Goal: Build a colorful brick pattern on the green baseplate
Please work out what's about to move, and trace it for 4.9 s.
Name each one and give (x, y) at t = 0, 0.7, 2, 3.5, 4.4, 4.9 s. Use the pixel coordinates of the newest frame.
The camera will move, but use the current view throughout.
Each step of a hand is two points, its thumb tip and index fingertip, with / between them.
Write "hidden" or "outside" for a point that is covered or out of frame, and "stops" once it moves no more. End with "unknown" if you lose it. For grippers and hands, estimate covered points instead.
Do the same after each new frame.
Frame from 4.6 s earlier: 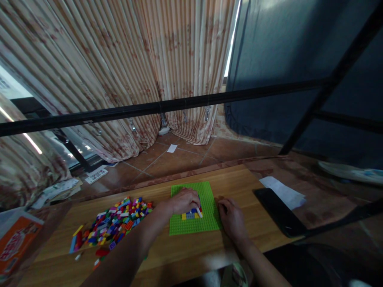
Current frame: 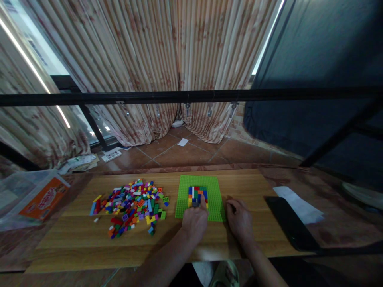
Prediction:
small lime green brick: hidden hidden (162, 218) hidden (163, 216) (186, 208)
left hand: (205, 213)/(202, 197) (200, 217)/(200, 195) (171, 238)/(176, 219) (107, 216)/(106, 210) stops
right hand: (228, 204)/(225, 204) (228, 204)/(225, 205) (228, 207)/(228, 205) (155, 215)/(151, 207) (164, 222)/(163, 213) (187, 211)/(185, 204)

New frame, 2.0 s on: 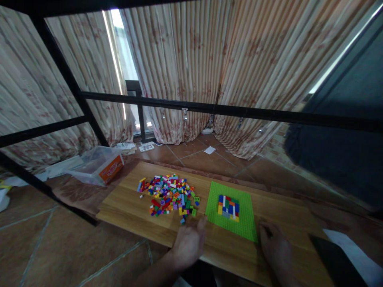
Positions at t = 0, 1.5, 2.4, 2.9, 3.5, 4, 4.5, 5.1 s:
small lime green brick: (194, 212) hidden (195, 211) (218, 211) (239, 212) stops
left hand: (201, 234)/(207, 218) (151, 194)/(149, 189) stops
right hand: (261, 227)/(260, 225) (188, 207)/(185, 200) (196, 217)/(194, 208) (219, 215)/(218, 207) (242, 217)/(238, 210) (242, 213)/(237, 209) (240, 209)/(239, 210) (236, 209)/(238, 213)

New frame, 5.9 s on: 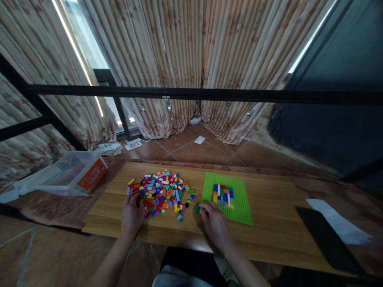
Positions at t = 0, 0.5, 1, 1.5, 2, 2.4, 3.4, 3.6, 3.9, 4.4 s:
small black brick: (187, 206) (187, 206) hidden hidden hidden hidden (186, 206) (186, 204) (212, 206) (237, 208)
right hand: (202, 209)/(197, 208) (192, 196)/(193, 197) (193, 199)/(189, 197) (196, 199)/(191, 200) (187, 203)/(184, 204) (187, 203)/(184, 203) (187, 209)/(184, 207) (188, 207)/(185, 206) (211, 209)/(208, 206) (240, 212)/(235, 206)

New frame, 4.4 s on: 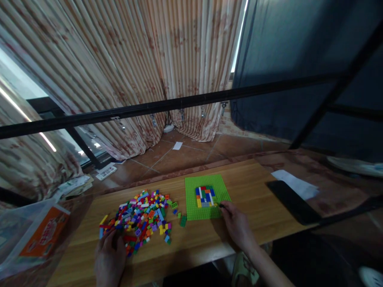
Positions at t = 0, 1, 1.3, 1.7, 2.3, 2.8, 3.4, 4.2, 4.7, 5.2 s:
green baseplate with brick pattern: (207, 196) (207, 196) (207, 196) (207, 196) (214, 191) (212, 199) (212, 204) stops
small black brick: (220, 206) (215, 201) (214, 201) (214, 200) hidden hidden hidden hidden hidden hidden
right hand: (223, 209)/(219, 204) (217, 202)/(214, 201) (216, 202)/(215, 201) (216, 200)/(215, 199) (217, 194)/(215, 183) (221, 198)/(211, 185) (218, 199)/(209, 187) (220, 202)/(211, 190) (211, 198)/(209, 191) (211, 199)/(210, 193)

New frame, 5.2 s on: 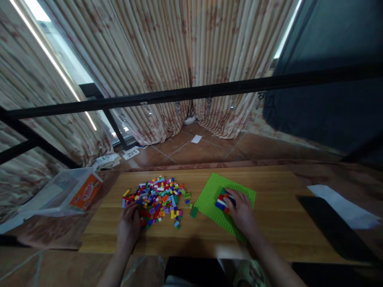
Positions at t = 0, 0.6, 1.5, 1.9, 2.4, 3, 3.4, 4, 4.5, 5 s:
gray brick: hidden hidden hidden hidden hidden (205, 218) (229, 232) (225, 214) (219, 204) (218, 204)
long yellow brick: (126, 193) hidden hidden (133, 207) (134, 206) stops
left hand: (137, 210)/(139, 207) (128, 196)/(131, 193) (144, 205)/(145, 197) (149, 204)/(148, 196) (149, 193)/(151, 190) (207, 219)/(210, 218) (229, 238)/(233, 231) (218, 218)/(222, 210) (214, 207)/(217, 196) (214, 208)/(218, 196)
right hand: (225, 198)/(225, 191) (226, 201)/(226, 193) (226, 202)/(226, 194) (226, 201)/(226, 193) (227, 198)/(225, 192) (243, 195)/(239, 191) (237, 231)/(231, 223) (231, 220)/(226, 214) (225, 208)/(224, 204) (226, 212)/(221, 203)

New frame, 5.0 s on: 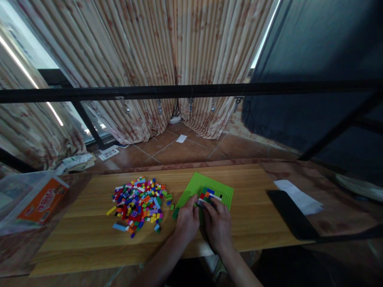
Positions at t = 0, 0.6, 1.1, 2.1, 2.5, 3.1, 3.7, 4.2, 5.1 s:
left hand: (195, 208)/(200, 196) (196, 210)/(200, 197) (196, 212)/(201, 200) (198, 218)/(206, 205) (177, 224)/(184, 212) (149, 224)/(151, 211) (143, 208)/(144, 198) (163, 186)/(162, 187) (187, 193)/(192, 191)
right hand: (207, 211)/(203, 203) (206, 207)/(203, 203) (210, 210)/(207, 206) (210, 221)/(207, 207) (221, 217)/(220, 207) (223, 213)/(223, 207) (223, 213)/(223, 206) (224, 212)/(222, 206) (224, 211)/(221, 206)

